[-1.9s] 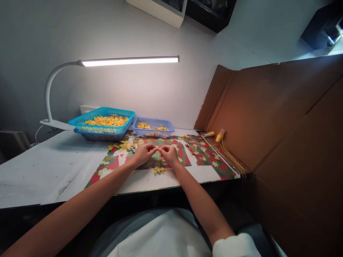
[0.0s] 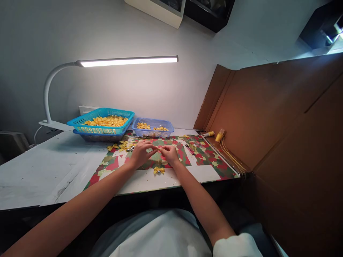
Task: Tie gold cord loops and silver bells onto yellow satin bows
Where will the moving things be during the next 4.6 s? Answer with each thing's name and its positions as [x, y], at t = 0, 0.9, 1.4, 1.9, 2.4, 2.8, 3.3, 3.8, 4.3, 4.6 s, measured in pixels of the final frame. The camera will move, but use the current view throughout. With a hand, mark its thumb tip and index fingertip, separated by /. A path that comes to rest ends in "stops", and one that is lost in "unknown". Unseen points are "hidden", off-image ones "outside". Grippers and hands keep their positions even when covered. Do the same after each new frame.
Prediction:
yellow satin bow with silver bell: [159, 171] [160, 172] [157, 160] [157, 151] [157, 150] [157, 151] [157, 152] [157, 150] stops
left hand: [159, 149]/[158, 151] [158, 174]/[158, 170] [157, 165]/[157, 161] [158, 154]/[153, 150] [158, 150]/[154, 152] [159, 152]/[156, 153] [159, 155]/[158, 153] [160, 153]/[158, 147] [161, 151]/[158, 152] [161, 151]/[158, 151]

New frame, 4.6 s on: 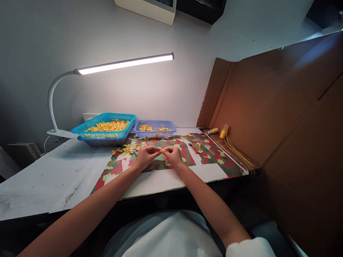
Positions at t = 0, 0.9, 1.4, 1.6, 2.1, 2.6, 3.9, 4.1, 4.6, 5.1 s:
yellow satin bow with silver bell: [162, 151] [161, 151] [160, 151] [160, 150] [159, 151] [160, 152] [155, 151] [155, 150] [146, 142] [147, 135]
thin gold cord: hidden hidden hidden hidden hidden hidden [168, 148] [172, 146] [178, 143] [168, 140]
left hand: [163, 152]/[161, 152] [164, 153]/[160, 153] [162, 152]/[158, 154] [161, 151]/[157, 153] [160, 153]/[158, 155] [158, 155]/[158, 157] [156, 151]/[153, 153] [156, 151]/[152, 152] [146, 142]/[143, 144] [144, 137]/[142, 136]
right hand: [161, 150]/[162, 152] [162, 150]/[162, 152] [163, 151]/[164, 154] [164, 149]/[165, 157] [162, 152]/[161, 154] [163, 152]/[160, 151] [180, 141]/[182, 146] [192, 138]/[194, 143] [211, 142]/[214, 149] [184, 148]/[185, 147]

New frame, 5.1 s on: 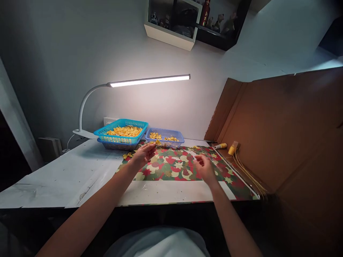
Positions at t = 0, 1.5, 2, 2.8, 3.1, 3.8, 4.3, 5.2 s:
yellow satin bow with silver bell: [158, 143] [167, 164] [167, 164] [158, 186] [166, 161] [165, 157] stops
thin gold cord: [177, 151] hidden hidden [174, 167] [182, 164] hidden hidden hidden
left hand: [155, 145]/[153, 145] [165, 165]/[164, 163] [164, 163]/[162, 161] [157, 185]/[157, 182] [164, 162]/[162, 161] [163, 156]/[161, 156] stops
right hand: [192, 161]/[193, 160] [166, 154]/[167, 156] unknown

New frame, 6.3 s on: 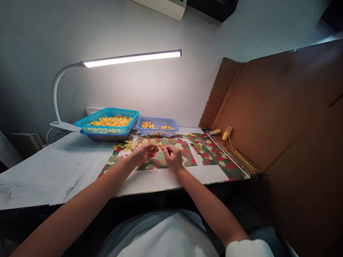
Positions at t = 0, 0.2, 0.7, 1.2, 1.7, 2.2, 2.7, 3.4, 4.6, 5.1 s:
right hand: [165, 148]/[162, 153] [164, 148]/[162, 154] [165, 148]/[163, 153] [165, 148]/[163, 154] [164, 149]/[164, 155] [165, 149]/[164, 155] [163, 150]/[161, 156] [163, 149]/[161, 154] [166, 143]/[165, 146] [166, 144]/[165, 147]

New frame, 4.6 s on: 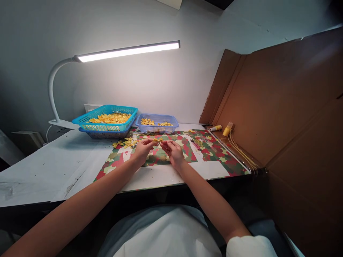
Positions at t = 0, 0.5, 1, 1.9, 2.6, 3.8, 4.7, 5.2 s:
right hand: [166, 140]/[165, 143] [166, 141]/[164, 143] [163, 145]/[161, 150] stops

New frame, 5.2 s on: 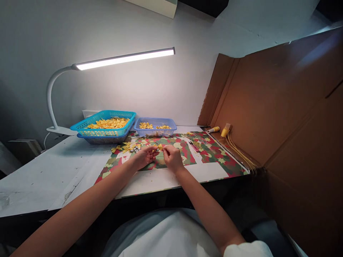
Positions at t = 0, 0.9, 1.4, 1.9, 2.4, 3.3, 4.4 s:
left hand: [156, 149]/[156, 147] [157, 150]/[156, 149] [159, 150]/[158, 150] stops
right hand: [164, 149]/[161, 154] [164, 150]/[161, 156] [164, 150]/[161, 156] [163, 151]/[161, 154] [166, 149]/[165, 149] [164, 147]/[162, 148] [224, 113]/[226, 111]

